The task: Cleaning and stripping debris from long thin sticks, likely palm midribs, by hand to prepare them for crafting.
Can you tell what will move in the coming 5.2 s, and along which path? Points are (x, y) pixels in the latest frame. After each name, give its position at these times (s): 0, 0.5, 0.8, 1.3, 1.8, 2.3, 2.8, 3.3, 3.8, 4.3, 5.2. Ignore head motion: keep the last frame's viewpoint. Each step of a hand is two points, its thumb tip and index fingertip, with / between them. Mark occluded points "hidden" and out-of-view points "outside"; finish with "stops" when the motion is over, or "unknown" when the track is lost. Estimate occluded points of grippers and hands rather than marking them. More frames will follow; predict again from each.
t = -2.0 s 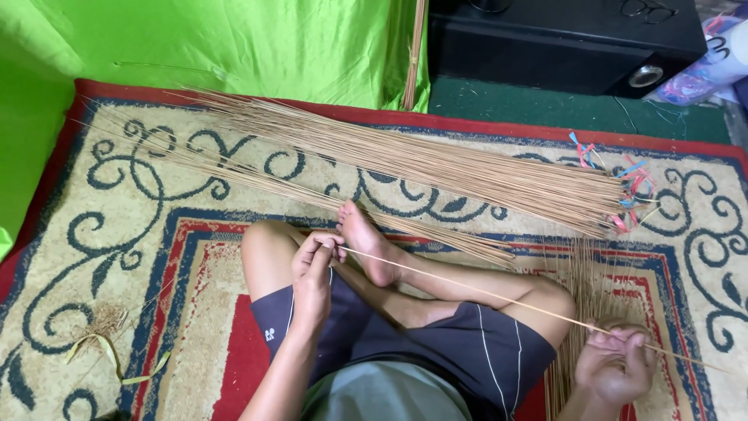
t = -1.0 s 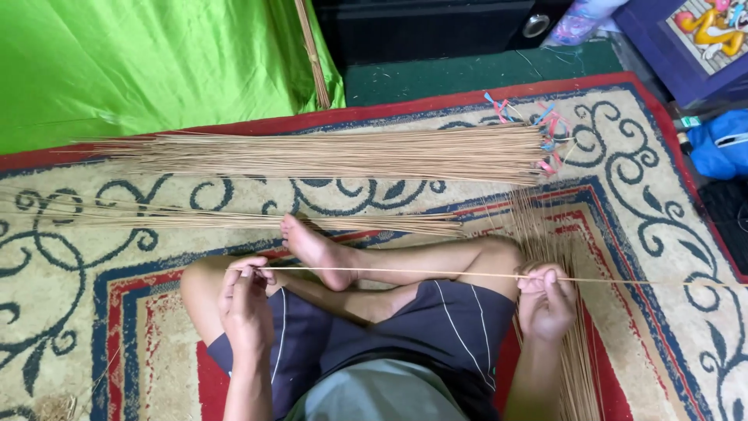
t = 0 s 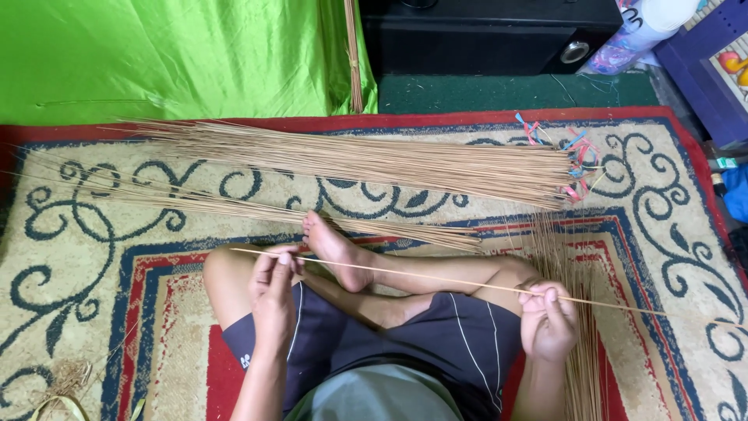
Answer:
thin palm midrib stick: (485, 285) (465, 294) (454, 288) (441, 295) (425, 280) (413, 265) (368, 258) (346, 256) (331, 258) (311, 257) (306, 234)
left hand: (279, 257)/(291, 248) (291, 259)/(307, 262) (328, 266)/(341, 270) (329, 266)/(346, 277) (321, 265)/(333, 266) (325, 253)/(339, 256) (307, 249)/(319, 251) (298, 250)/(311, 248) (320, 256)/(329, 250) (326, 256)/(334, 258) (321, 237)/(328, 228)
right hand: (549, 293)/(534, 288) (527, 294)/(512, 298) (508, 291)/(494, 291) (514, 290)/(500, 294) (531, 289)/(507, 282) (526, 282)/(508, 274) (531, 276)/(512, 266) (541, 276)/(524, 267) (519, 278)/(504, 275) (533, 280)/(522, 278) (547, 267)/(539, 259)

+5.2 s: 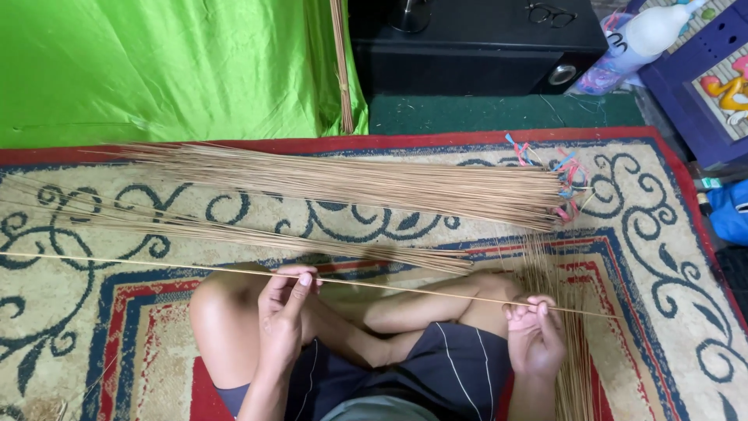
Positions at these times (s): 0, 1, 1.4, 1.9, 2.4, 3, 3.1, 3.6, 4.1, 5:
thin palm midrib stick: (292, 276) (298, 237) (271, 228) (261, 213) (271, 216) hidden hidden hidden hidden hidden
small bundle of palm sticks: (257, 237) (257, 237) (257, 237) (257, 237) (257, 237) (270, 231) (269, 230) (274, 234) (273, 235) (265, 236)
left hand: (308, 281)/(315, 271) (314, 237)/(320, 236) (294, 229)/(299, 226) (301, 212)/(293, 211) (308, 220)/(305, 220) (308, 226)/(299, 224) (320, 227)/(314, 221) (338, 239)/(343, 229) (341, 240)/(343, 233) (355, 211)/(360, 194)
right hand: (543, 308)/(534, 299) (516, 254)/(504, 244) (512, 250)/(530, 233) (472, 236)/(477, 230) (466, 240)/(467, 241) (465, 240)/(466, 241) (450, 245)/(456, 237) (440, 250)/(439, 237) (440, 251)/(440, 238) (438, 219)/(436, 203)

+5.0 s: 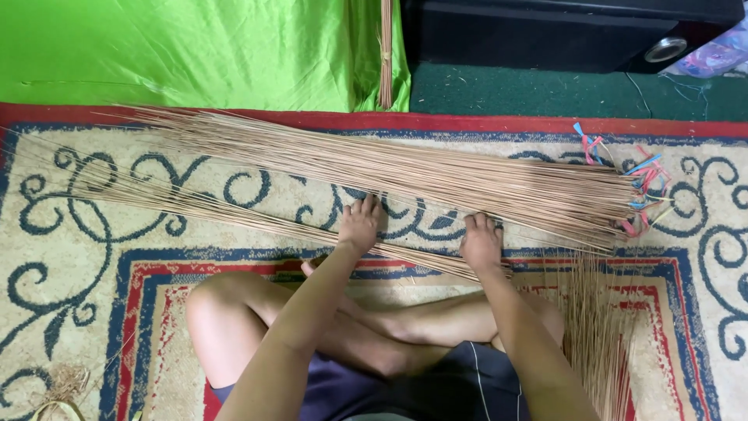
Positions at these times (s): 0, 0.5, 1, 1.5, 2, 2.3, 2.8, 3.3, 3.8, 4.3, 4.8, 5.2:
thin palm midrib stick: hidden (330, 212) (321, 337) (352, 377) (359, 381) (382, 405) (417, 414) (415, 417) (405, 413) outside outside (392, 420)
left hand: (370, 225)/(378, 204) (389, 229)/(391, 234) (337, 322)/(357, 326) (324, 380)/(340, 380) (325, 382)/(344, 386) (349, 398)/(356, 413) (345, 393)/(354, 400) (332, 389)/(346, 396) (314, 389)/(341, 400) (308, 387)/(336, 405) (285, 381)/(317, 398) (292, 382)/(314, 387)
right hand: (466, 240)/(467, 219) (459, 240)/(458, 234) (465, 342)/(503, 320) (541, 392)/(531, 385) (539, 402)/(527, 394) outside/(504, 418) outside outside outside outside outside outside

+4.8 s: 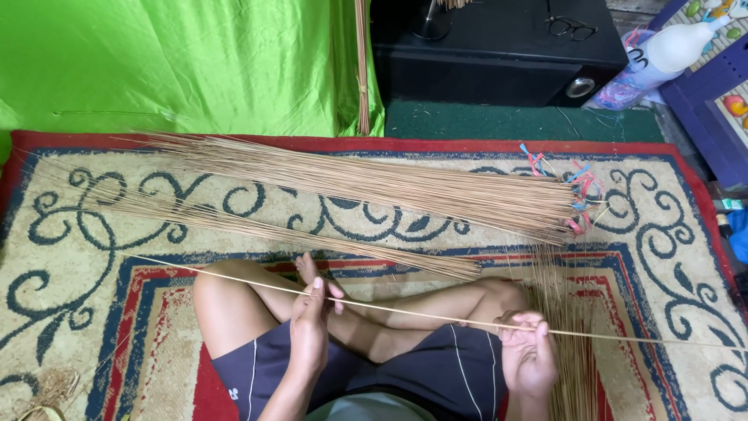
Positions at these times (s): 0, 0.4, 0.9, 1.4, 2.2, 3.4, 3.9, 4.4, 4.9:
thin palm midrib stick: (421, 315) (403, 304) (412, 297) (376, 288) (356, 295) (350, 301) (350, 305) (349, 304) (358, 303)
left hand: (317, 281)/(342, 296) (323, 281)/(339, 287) (308, 274)/(323, 277) (313, 276)/(324, 276) (348, 294)/(353, 291) (347, 300)/(352, 301) (354, 304)/(358, 305) (370, 312)/(374, 307) (363, 310)/(368, 305)
right hand: (538, 321)/(512, 316) (557, 332)/(522, 312) (548, 322)/(538, 313) (541, 323)/(536, 310) (563, 327)/(532, 314) (532, 332)/(520, 325) (532, 330)/(519, 326) (518, 328)/(505, 321) (523, 331)/(509, 324)

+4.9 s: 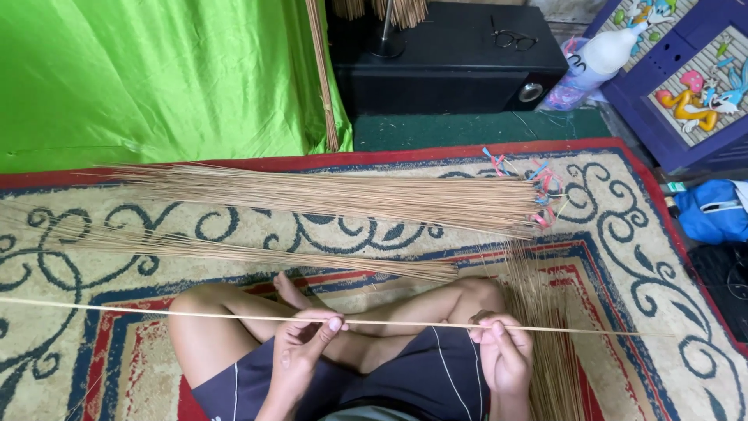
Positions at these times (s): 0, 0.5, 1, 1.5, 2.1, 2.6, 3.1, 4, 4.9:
thin palm midrib stick: (333, 320) (323, 327) (308, 317) (302, 318) (295, 316) (291, 314) (306, 314) (330, 304) (364, 312)
left hand: (338, 327)/(342, 321) (339, 326)/(344, 320) (329, 318)/(334, 311) (316, 312)/(330, 311) (315, 316)/(325, 306) (317, 315)/(326, 311) (339, 315)/(347, 315) (323, 302)/(336, 303) (319, 305)/(329, 311)
right hand: (495, 329)/(481, 323) (494, 326)/(480, 324) (513, 321)/(494, 314) (503, 322)/(486, 310) (498, 318)/(480, 311) (501, 315)/(487, 314) (466, 308)/(449, 310) (490, 312)/(478, 307) (507, 315)/(493, 311)

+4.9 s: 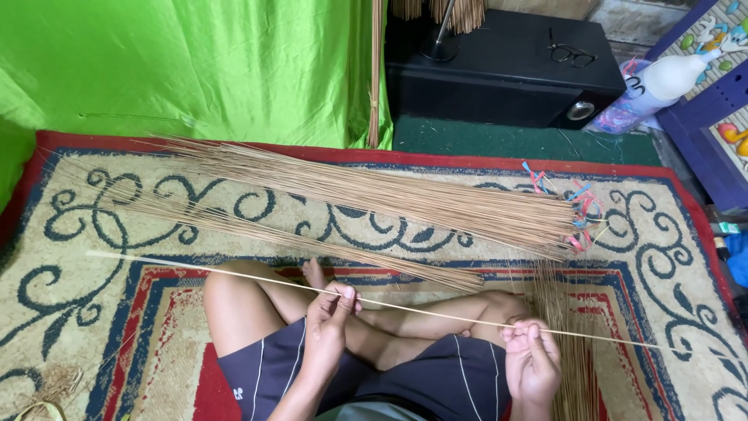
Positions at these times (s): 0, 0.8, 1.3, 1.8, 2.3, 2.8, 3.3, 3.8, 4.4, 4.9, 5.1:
thin palm midrib stick: (392, 305) (367, 295) (349, 298) (329, 287) (330, 286) (316, 290) (294, 288) (278, 288) (270, 273) (269, 281) (263, 277)
left hand: (350, 292)/(359, 299) (328, 286)/(336, 287) (337, 292)/(349, 293) (330, 286)/(338, 287) (321, 282)/(330, 284) (328, 292)/(335, 297) (363, 305)/(372, 307) (354, 299)/(364, 297) (364, 302)/(376, 307) (362, 300)/(374, 303) (352, 296)/(367, 299)
right hand: (534, 329)/(520, 323) (556, 332)/(541, 323) (546, 334)/(531, 320) (542, 334)/(532, 328) (551, 330)/(539, 321) (550, 334)/(538, 331) (521, 332)/(506, 324) (533, 334)/(522, 327) (535, 339)/(521, 332) (544, 337)/(529, 330) (549, 338)/(537, 329)

